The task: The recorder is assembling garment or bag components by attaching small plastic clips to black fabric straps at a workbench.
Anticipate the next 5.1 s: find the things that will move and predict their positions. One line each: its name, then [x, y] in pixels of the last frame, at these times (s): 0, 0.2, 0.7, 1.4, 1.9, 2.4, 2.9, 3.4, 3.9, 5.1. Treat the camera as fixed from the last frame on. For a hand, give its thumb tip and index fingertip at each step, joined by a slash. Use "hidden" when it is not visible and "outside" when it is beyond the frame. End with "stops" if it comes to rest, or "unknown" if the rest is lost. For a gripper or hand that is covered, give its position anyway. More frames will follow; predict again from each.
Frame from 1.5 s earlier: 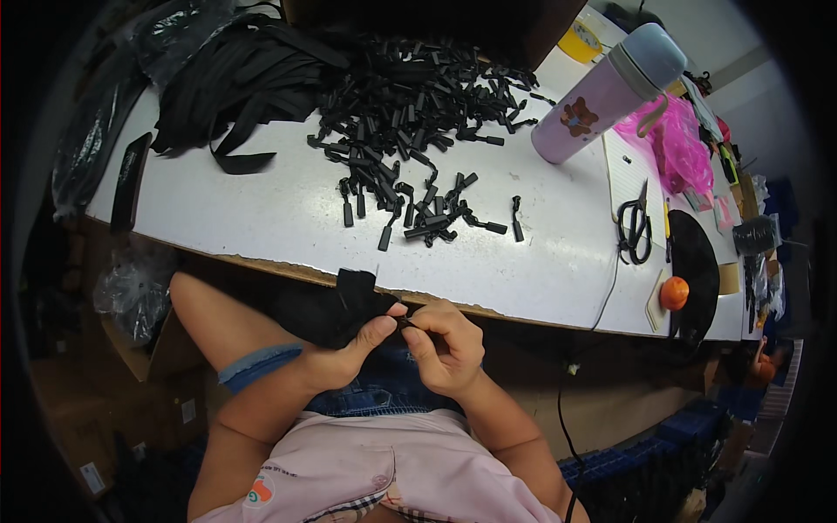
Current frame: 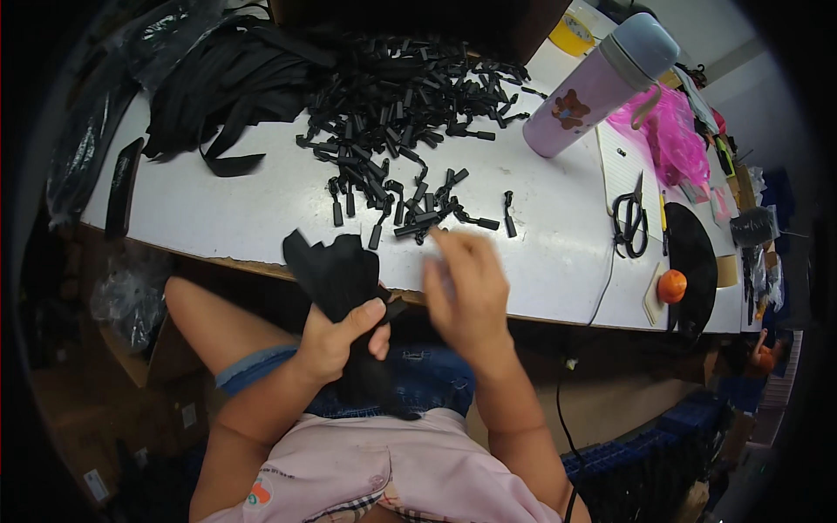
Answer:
bundle of black fabric straps: [343, 285] [353, 282] [346, 288] [336, 292] [336, 289] [333, 291] [340, 296] [353, 295] [336, 307] [378, 269]
black plastic clip with pull tab: [415, 229] [415, 225] [405, 270] [402, 284] hidden hidden hidden hidden hidden hidden
left hand: [380, 306]/[381, 295] [385, 299]/[388, 292] [397, 303]/[389, 287] [389, 312]/[387, 286] [391, 317]/[390, 298] [385, 312]/[389, 291] [391, 320]/[388, 307] [388, 317]/[393, 300] [391, 316]/[386, 313] [398, 328]/[402, 316]
right hand: [435, 261]/[440, 247] [448, 238]/[452, 230] [418, 295]/[425, 284] [403, 307]/[406, 297] [407, 314]/[410, 313] [403, 317]/[398, 314] [408, 319]/[407, 301] [404, 313]/[407, 307] [401, 326]/[398, 313] [408, 303]/[410, 276]

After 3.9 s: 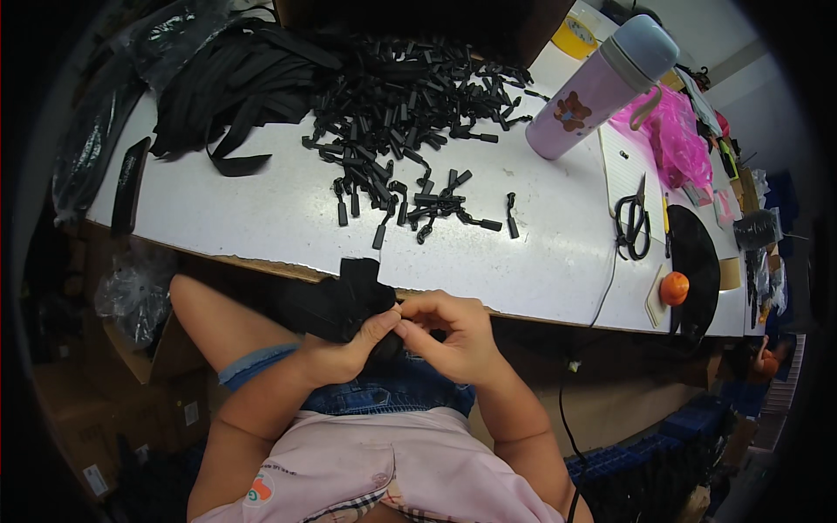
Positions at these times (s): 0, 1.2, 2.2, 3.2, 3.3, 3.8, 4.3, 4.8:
bundle of black fabric straps: [340, 306] [382, 269] [329, 283] [359, 264] [353, 263] [340, 264] [338, 267] [347, 261]
left hand: [395, 315]/[390, 312] [401, 327]/[406, 315] [384, 318]/[384, 308] [397, 309]/[397, 295] [396, 307]/[397, 293] [389, 306]/[390, 285] [392, 309]/[395, 290] [388, 304]/[394, 298]
right hand: [405, 326]/[401, 312] [412, 302]/[414, 276] [406, 302]/[401, 291] [414, 304]/[416, 295] [410, 306]/[412, 297] [408, 307]/[409, 300] [403, 314]/[403, 312] [406, 311]/[414, 304]

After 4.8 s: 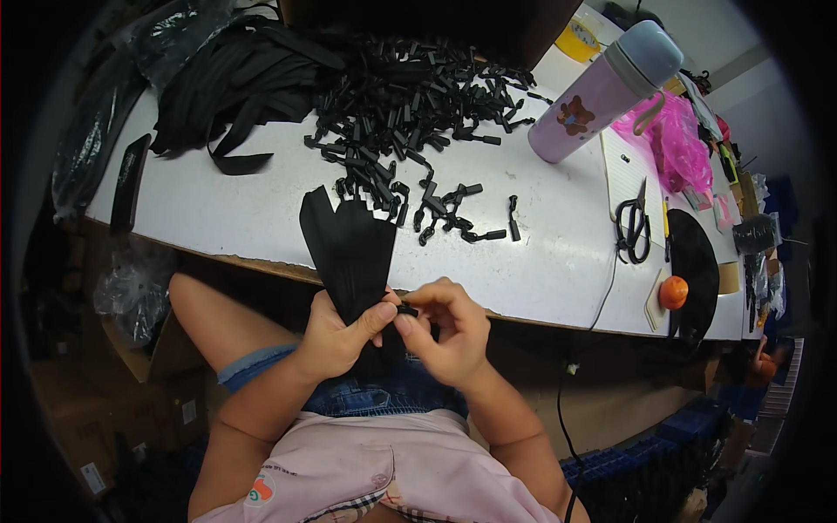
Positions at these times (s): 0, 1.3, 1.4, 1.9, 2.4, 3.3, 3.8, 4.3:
bundle of black fabric straps: [351, 261] [347, 267] [351, 271] [355, 265] [332, 311] [345, 270] [332, 273] [336, 265]
black plastic clip with pull tab: [488, 235] [488, 235] [488, 235] [488, 235] [488, 235] [403, 283] [400, 278] hidden
left hand: [391, 306]/[396, 300] [396, 312]/[392, 299] [401, 316]/[396, 299] [399, 312]/[402, 294] [399, 335]/[400, 304] [397, 310]/[391, 301] [395, 310]/[392, 292] [391, 318]/[393, 300]
right hand: [409, 313]/[416, 305] [430, 293]/[426, 283] [428, 292]/[421, 286] [417, 304]/[410, 311] [412, 325]/[411, 326] [432, 301]/[436, 287] [407, 313]/[412, 302] [409, 319]/[411, 312]

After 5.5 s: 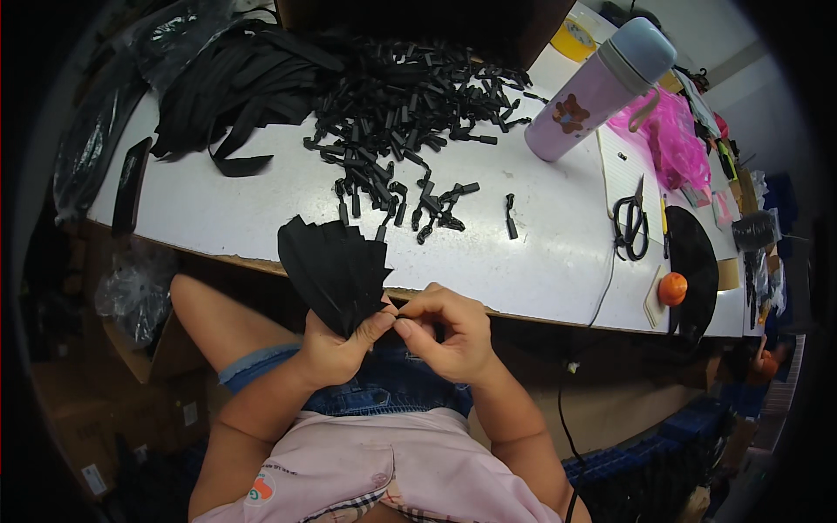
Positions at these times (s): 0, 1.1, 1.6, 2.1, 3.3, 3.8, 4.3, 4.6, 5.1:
bundle of black fabric straps: [339, 276] [325, 316] [350, 265] [360, 271] [347, 267] [348, 262] [349, 254] [368, 261] [384, 265]
black plastic clip with pull tab: [451, 222] [451, 222] [427, 252] hidden hidden [418, 285] hidden hidden hidden
left hand: [388, 313]/[390, 303] [395, 328]/[391, 317] [393, 302]/[394, 286] [401, 313]/[402, 296] [395, 307]/[397, 290] [393, 306]/[394, 297] [386, 292]/[389, 286] [398, 319]/[400, 305] [403, 324]/[406, 306]
right hand: [403, 325]/[411, 316] [403, 320]/[400, 314] [442, 278]/[447, 261] [422, 311]/[417, 301] [411, 307]/[410, 304] [408, 319]/[407, 310] [392, 325]/[402, 303] [404, 312]/[407, 289] [404, 317]/[399, 304]

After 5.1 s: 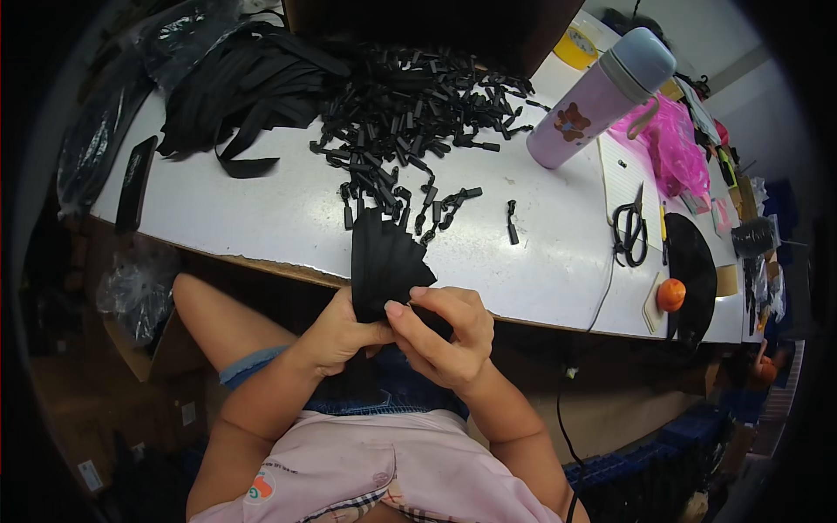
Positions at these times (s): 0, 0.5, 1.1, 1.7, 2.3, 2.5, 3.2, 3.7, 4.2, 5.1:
bundle of black fabric straps: [386, 268] [359, 274] [341, 264] [358, 269] [354, 270] [365, 267] [352, 265] [350, 272] [328, 260] [331, 312]
black plastic clip with pull tab: [447, 218] [447, 218] [447, 218] [418, 279] [416, 272] [423, 268] hidden hidden hidden hidden
left hand: [404, 326]/[407, 308] [401, 331]/[398, 308] [379, 293]/[382, 287] [400, 303]/[403, 288] [400, 306]/[400, 293] [398, 308]/[399, 294] [394, 311]/[398, 291] [395, 311]/[398, 300] [377, 290]/[380, 287] [381, 312]/[391, 286]
right hand: [405, 319]/[401, 305] [414, 323]/[413, 324] [432, 254]/[434, 242] [423, 303]/[417, 292] [417, 307]/[412, 297] [418, 306]/[410, 294] [414, 314]/[416, 310] [408, 314]/[406, 312] [387, 335]/[392, 325] [417, 298]/[420, 295]

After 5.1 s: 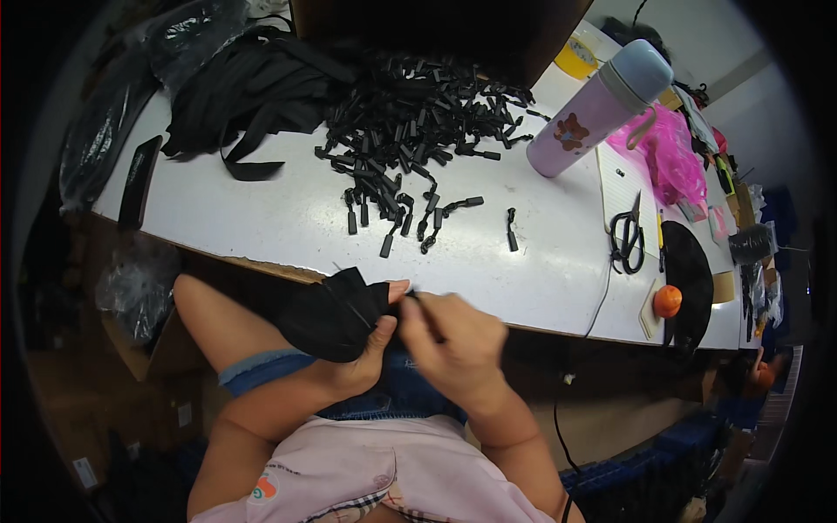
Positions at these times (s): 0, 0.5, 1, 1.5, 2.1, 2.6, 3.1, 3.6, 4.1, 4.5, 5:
bundle of black fabric straps: [335, 316] [326, 257] [361, 277] [330, 322] [354, 269] [356, 275] [345, 274] [343, 273] [350, 276] [347, 277] [342, 278]
black plastic clip with pull tab: hidden hidden [449, 247] [449, 247] [442, 254] [418, 280] [409, 279] [417, 294] hidden hidden hidden
black plastic clip with pull tab: [468, 203] [481, 202] [489, 206] stops
left hand: [384, 316]/[394, 291] [355, 284]/[372, 277] [400, 327]/[401, 317] [399, 332]/[395, 322] [391, 309]/[396, 303] [399, 316]/[401, 305] [401, 314]/[403, 300] [395, 314]/[397, 296] [398, 315]/[407, 298] [396, 317]/[404, 300] [390, 314]/[392, 308]
right hand: [420, 303]/[423, 300] [390, 267]/[405, 217] [411, 324]/[412, 314] [407, 326]/[404, 326] [443, 275]/[452, 266] [421, 316]/[417, 302] [413, 322]/[412, 304] [414, 316]/[417, 307] [413, 315]/[417, 310] [410, 318]/[410, 314] [400, 327]/[408, 317]

